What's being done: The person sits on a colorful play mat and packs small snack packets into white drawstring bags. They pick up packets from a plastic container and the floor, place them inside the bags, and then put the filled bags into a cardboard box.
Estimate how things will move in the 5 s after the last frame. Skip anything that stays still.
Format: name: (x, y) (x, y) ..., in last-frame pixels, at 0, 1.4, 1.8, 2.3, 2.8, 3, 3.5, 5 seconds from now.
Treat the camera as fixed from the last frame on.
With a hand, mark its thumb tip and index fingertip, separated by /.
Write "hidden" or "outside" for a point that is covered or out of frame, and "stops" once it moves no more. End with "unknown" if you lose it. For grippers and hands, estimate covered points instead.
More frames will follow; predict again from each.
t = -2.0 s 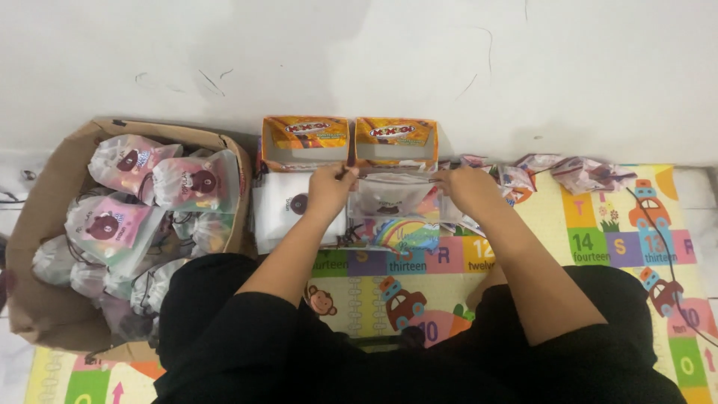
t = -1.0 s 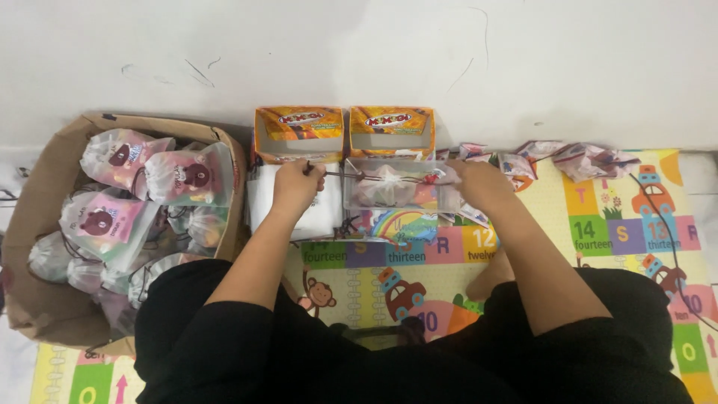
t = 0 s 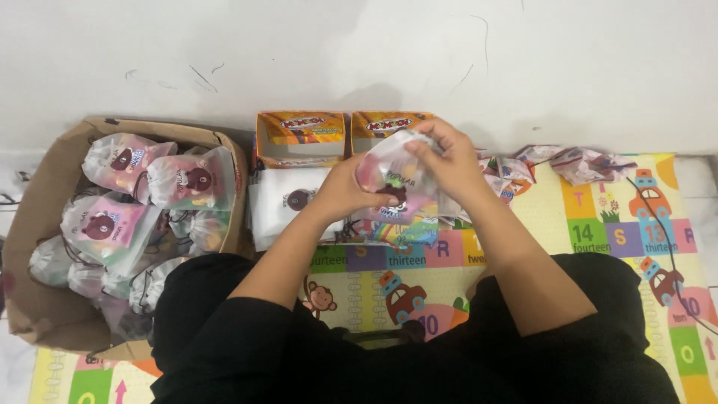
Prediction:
filled white drawstring bag with bear print: (397, 174) (397, 174) (389, 176) (381, 179) (397, 183) (398, 189) (392, 207) (377, 145)
left hand: (395, 209)/(386, 166) (382, 172)/(367, 140) (367, 146)/(364, 145) (351, 129)/(350, 137) (391, 170)/(386, 147) (391, 172)/(392, 163) (391, 176)/(392, 175) (379, 143)/(336, 120)
right hand: (407, 145)/(408, 135) (433, 153)/(433, 147) (415, 171)/(422, 162) (411, 171)/(425, 173) (425, 167)/(425, 166) (425, 171)/(423, 170) (396, 192)/(414, 182) (406, 184)/(398, 181)

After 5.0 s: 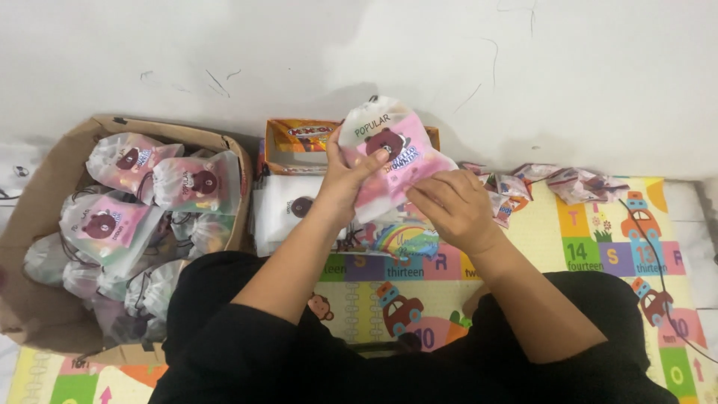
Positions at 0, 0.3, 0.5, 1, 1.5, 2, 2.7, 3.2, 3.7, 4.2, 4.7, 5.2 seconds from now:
filled white drawstring bag with bear print: (388, 155) (391, 149) (384, 144) (393, 146) (395, 161) (420, 168) (414, 173) (416, 174) (424, 158) (398, 147) (379, 135) (368, 127)
left hand: (392, 152)/(347, 128) (412, 163)/(352, 129) (394, 147)/(336, 124) (383, 143)/(343, 121) (352, 118)/(355, 128) (379, 143)/(372, 153) (362, 134)/(355, 164) (360, 118)/(371, 135) (410, 172)/(379, 145) (400, 161)/(337, 136) (396, 165)/(324, 132) (389, 160)/(304, 106)
right hand: (416, 194)/(408, 191) (412, 186)/(404, 183) (423, 191)/(416, 188) (423, 182)/(420, 185) (438, 182)/(427, 188) (481, 153)/(460, 159) (483, 144)/(466, 163) (481, 133)/(460, 146) (498, 148)/(480, 155) (433, 157)/(441, 149) (412, 162)/(421, 154) (445, 140)/(443, 147)

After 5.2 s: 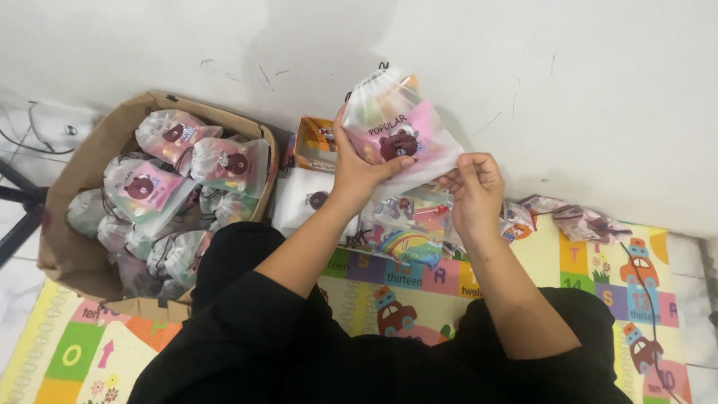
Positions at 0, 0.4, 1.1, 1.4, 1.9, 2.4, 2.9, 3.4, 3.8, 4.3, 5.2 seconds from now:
filled white drawstring bag with bear print: (396, 135) (395, 135) (96, 217) (131, 243) (207, 210) (200, 212) stops
left hand: (413, 165)/(344, 107) (411, 166)/(346, 114) (115, 224)/(50, 230) (142, 243)/(98, 257) (210, 215)/(165, 228) (176, 195)/(133, 197) (375, 183)/(359, 168) (339, 199)/(324, 184) (357, 188)/(341, 170) (371, 192)/(358, 179) (376, 197)/(367, 179)
right hand: (463, 156)/(461, 162) (410, 174)/(419, 165) (521, 179)/(526, 183) (464, 241)/(469, 226) (449, 245)/(453, 231) (461, 255)/(462, 237) (470, 262)/(470, 243) (499, 279)/(499, 260) (484, 283)/(483, 272) (475, 250)/(499, 261) (478, 254)/(486, 255)

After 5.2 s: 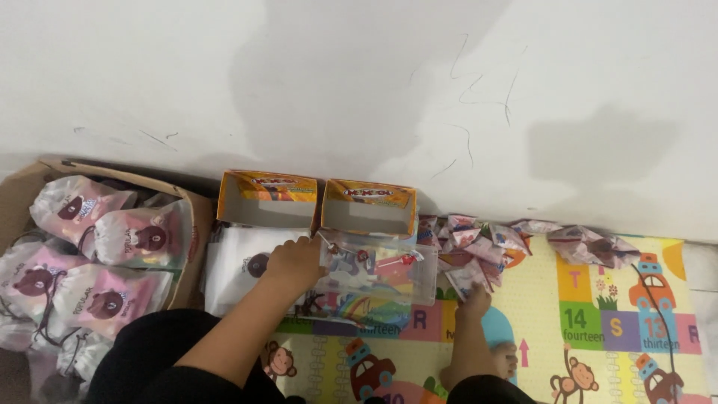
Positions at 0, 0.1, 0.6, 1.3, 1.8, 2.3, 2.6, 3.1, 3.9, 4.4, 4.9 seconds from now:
pink Sponge snack packet: (466, 278) (455, 272) (446, 262) (400, 261) outside outside outside (241, 384) outside stops
pink Sponge snack packet: hidden hidden hidden (437, 230) (422, 255) (396, 301) (382, 309) (416, 262) (413, 262) (335, 272) (330, 273)
left hand: (322, 266)/(314, 241) (322, 268)/(315, 241) (324, 272)/(319, 243) (313, 276)/(306, 244) (367, 335)/(359, 275) (312, 253)/(337, 248) (313, 248)/(340, 241) (306, 244)/(308, 220) (291, 292)/(288, 265) (327, 304)/(328, 256) (333, 319)/(317, 242)
right hand: (466, 284)/(476, 282) (450, 288)/(460, 276) (440, 269)/(445, 275) (418, 255)/(433, 246) (346, 295)/(363, 286) (362, 285)/(368, 279) (374, 273)/(384, 264) (372, 255)/(370, 255) (420, 264)/(434, 262) (363, 281)/(365, 272) (349, 286)/(359, 256)

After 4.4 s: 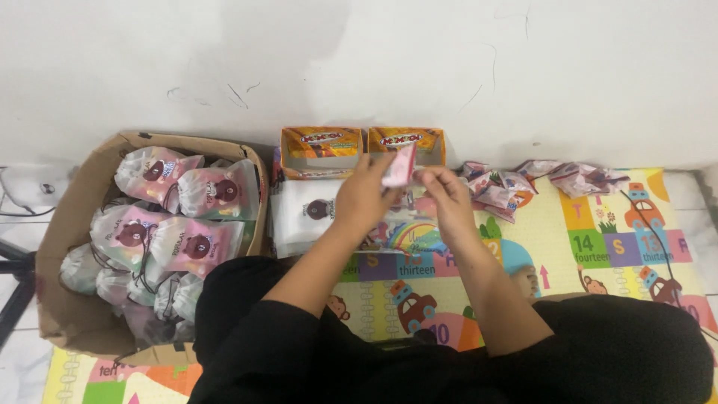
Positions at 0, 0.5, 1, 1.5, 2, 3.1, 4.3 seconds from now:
pink Sponge snack packet: (401, 168) (395, 171) (416, 165) (416, 168) (416, 186) (393, 195) (378, 204)
white drawstring bag with bear print: (316, 210) (316, 210) (316, 210) (316, 210) (316, 210) (316, 210) (345, 187)
left hand: (399, 191)/(394, 155) (411, 191)/(385, 143) (384, 156)/(385, 161) (384, 157)/(383, 162) (383, 153)/(383, 164) (342, 160)/(328, 148) (334, 179)/(324, 158)
right hand: (424, 173)/(422, 170) (410, 183)/(412, 164) (458, 155)/(442, 160) (463, 160)/(452, 179) (453, 169)/(446, 188) (405, 200)/(411, 175) (371, 186)/(366, 191)

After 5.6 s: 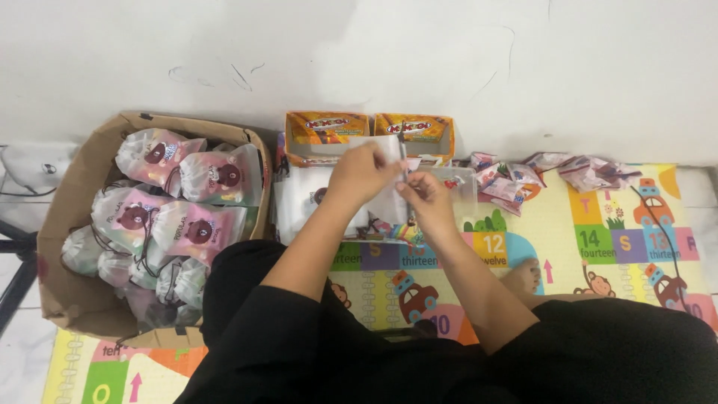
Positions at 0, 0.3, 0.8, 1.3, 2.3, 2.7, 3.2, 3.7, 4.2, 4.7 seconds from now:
pink Sponge snack packet: (386, 195) (386, 195) (386, 195) (394, 191) (419, 153) (403, 143) (400, 136) (386, 138) (386, 136) (353, 104)
white drawstring bag with bear print: (376, 180) (369, 191) (359, 180) (359, 172) (388, 136) (396, 148) (400, 151) (400, 162) (406, 160) (371, 117)
left hand: (400, 163)/(384, 162) (386, 176)/(379, 175) (341, 172)/(350, 170) (351, 161)/(361, 152) (400, 180)/(417, 153) (423, 191)/(438, 170) (393, 136)/(378, 116) (355, 121)/(354, 129) (390, 186)/(365, 132) (374, 147)/(332, 104)
right hand: (396, 187)/(404, 183) (384, 185)/(385, 186) (397, 174)/(396, 173) (409, 197)/(411, 185) (433, 168)/(444, 162) (419, 190)/(422, 178) (433, 187)/(434, 177) (436, 179)/(436, 169) (438, 168)/(438, 158) (410, 179)/(417, 163)

